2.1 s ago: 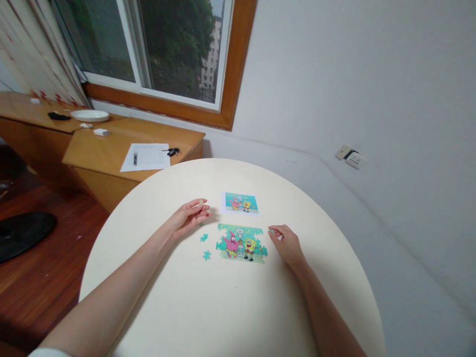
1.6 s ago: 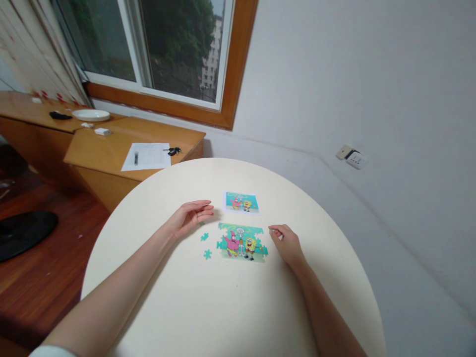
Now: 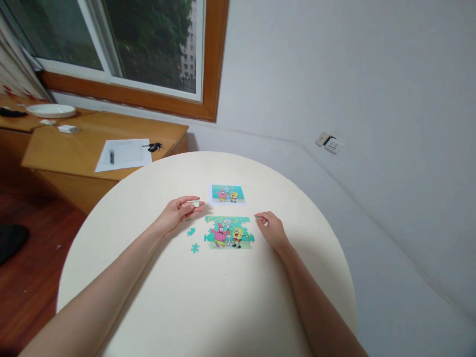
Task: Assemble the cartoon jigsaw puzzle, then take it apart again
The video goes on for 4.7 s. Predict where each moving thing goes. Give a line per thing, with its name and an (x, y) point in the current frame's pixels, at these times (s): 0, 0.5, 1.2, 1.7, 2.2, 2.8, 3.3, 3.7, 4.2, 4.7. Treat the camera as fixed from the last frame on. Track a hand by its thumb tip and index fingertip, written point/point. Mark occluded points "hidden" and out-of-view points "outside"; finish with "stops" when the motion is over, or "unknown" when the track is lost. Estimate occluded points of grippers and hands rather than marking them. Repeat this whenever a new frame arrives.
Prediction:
pale green corner puzzle piece: (196, 203) (201, 207) (203, 211) (217, 224) (224, 232) (226, 233) (233, 230) (242, 223) (246, 225) (249, 232)
left hand: (197, 205)/(198, 200) (202, 210)/(200, 205) (206, 214)/(203, 210) (219, 227)/(218, 226) (221, 233)/(225, 234) (223, 233)/(227, 235) (215, 223)/(216, 226) (206, 214)/(207, 217) stops
right hand: (259, 219)/(254, 218) (258, 219)/(253, 218) (259, 219)/(253, 217) (254, 216)/(247, 214) (228, 231)/(224, 233) (228, 232)/(229, 237) (232, 228)/(232, 233) (242, 221)/(244, 227) (245, 224)/(249, 230) (249, 235)/(252, 237)

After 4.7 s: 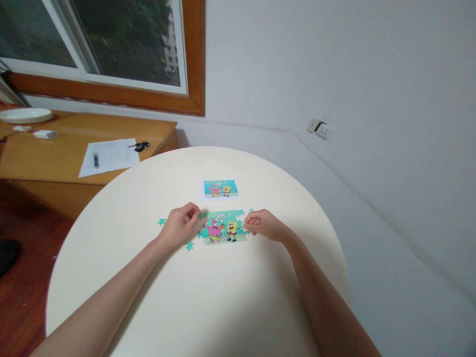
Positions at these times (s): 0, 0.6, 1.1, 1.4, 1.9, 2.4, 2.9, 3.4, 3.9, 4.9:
pale green corner puzzle piece: (244, 225) (248, 233) stops
left hand: (197, 214)/(199, 216) (199, 215)/(200, 218) (207, 232)/(207, 235) (207, 234)/(206, 237) (208, 233)/(207, 237) (209, 233)/(206, 238) (208, 226)/(204, 230) (173, 195)/(172, 201) (169, 197)/(169, 201) (181, 217)/(179, 216)
right hand: (243, 228)/(246, 229) (251, 234)/(252, 237) (250, 235)/(253, 238) (250, 235)/(256, 238) (251, 236)/(257, 239) (250, 236)/(257, 239) (265, 202)/(274, 211) (272, 198)/(278, 205) (271, 199)/(277, 205) (267, 199)/(272, 205)

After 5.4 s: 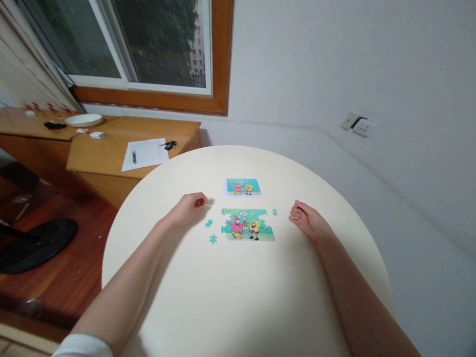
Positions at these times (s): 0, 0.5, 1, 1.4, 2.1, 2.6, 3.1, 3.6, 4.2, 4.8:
pale green corner puzzle piece: (209, 202) (206, 197) (205, 197) (204, 194) (208, 199) (226, 227) (226, 233) stops
left hand: (205, 207)/(206, 207) (210, 196)/(204, 198) (209, 196)/(205, 198) (210, 195)/(207, 192) (210, 196)/(208, 196) (226, 231)/(224, 233) stops

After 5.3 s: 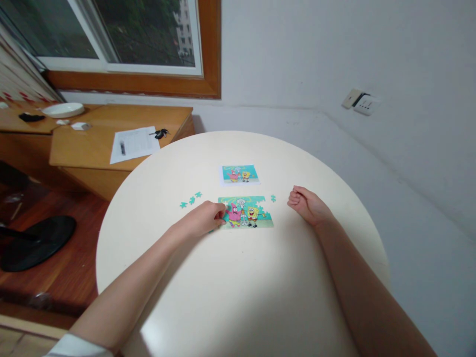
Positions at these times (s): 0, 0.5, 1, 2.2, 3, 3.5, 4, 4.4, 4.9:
left hand: (224, 222)/(221, 223) (221, 223)/(216, 222) (222, 222)/(213, 219) (218, 214)/(216, 213) (217, 225)/(218, 216) (221, 224)/(220, 216) stops
right hand: (291, 186)/(299, 192) (291, 186)/(299, 192) (290, 185)/(298, 192) (291, 186)/(298, 191) (278, 207)/(276, 207) (275, 219)/(269, 213) (274, 219)/(269, 212) (273, 215)/(268, 211) (274, 218)/(271, 216)

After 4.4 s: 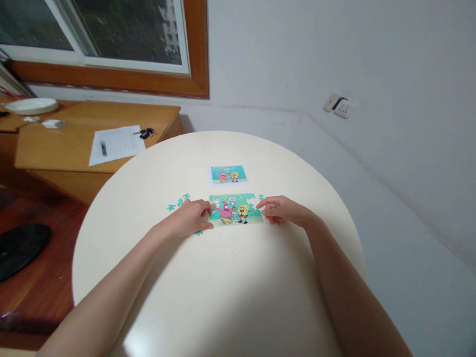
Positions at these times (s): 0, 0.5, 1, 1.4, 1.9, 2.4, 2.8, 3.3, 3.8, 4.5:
right hand: (261, 215)/(257, 210) (262, 217)/(260, 215) (261, 221)/(259, 214) (261, 222)/(258, 215) (261, 222)/(258, 215) (261, 222)/(258, 214) (261, 222)/(258, 214) (259, 220)/(259, 214) (252, 217)/(258, 214) (250, 208)/(258, 213)

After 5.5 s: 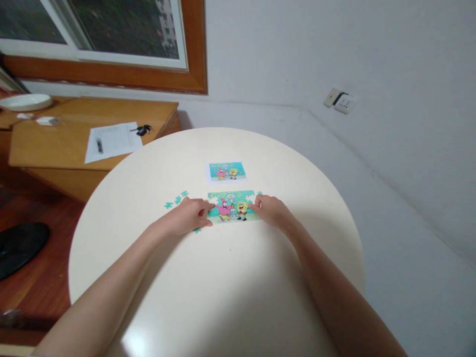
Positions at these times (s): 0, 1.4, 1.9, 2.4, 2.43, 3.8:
right hand: (250, 205)/(257, 211) (251, 205)/(257, 210) (251, 205)/(256, 210) (250, 205)/(256, 210) (251, 205)/(256, 210) (235, 214)/(244, 219)

